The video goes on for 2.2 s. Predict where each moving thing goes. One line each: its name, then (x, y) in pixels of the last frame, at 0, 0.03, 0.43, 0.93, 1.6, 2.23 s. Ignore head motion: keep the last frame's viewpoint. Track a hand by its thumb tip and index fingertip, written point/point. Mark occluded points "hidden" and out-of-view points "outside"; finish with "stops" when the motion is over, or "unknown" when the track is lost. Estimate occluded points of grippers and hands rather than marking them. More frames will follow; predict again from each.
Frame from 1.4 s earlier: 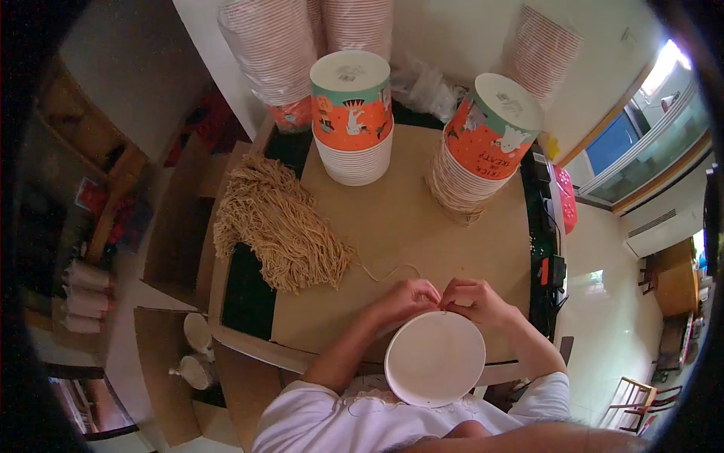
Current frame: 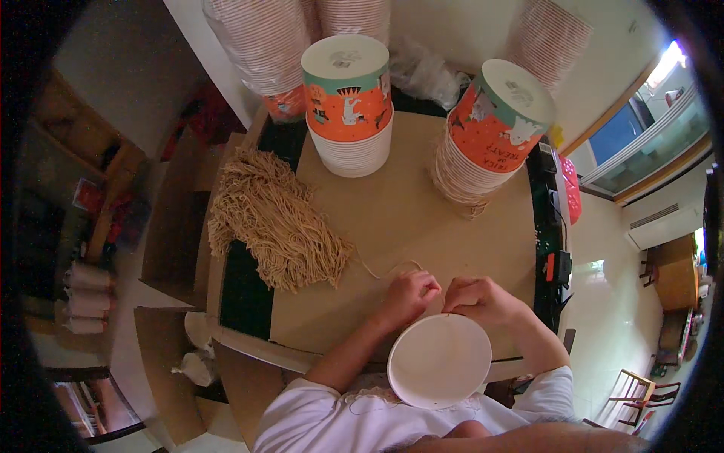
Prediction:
white paper bucket: (439, 360) (439, 361) (428, 328) (425, 339) (446, 340) (446, 342)
piece of tan twine: (398, 265) (398, 264) (442, 269) (438, 326) (459, 309) (451, 327)
left hand: (435, 290)/(433, 287) (435, 288)/(433, 286) (426, 267)/(426, 262) (415, 302)/(414, 298) (451, 306)/(456, 303) (441, 303)/(449, 298)
right hand: (451, 315)/(449, 313) (452, 315)/(449, 312) (475, 305)/(481, 295) (478, 357)/(480, 356) (463, 246)/(455, 256) (502, 279)/(490, 273)

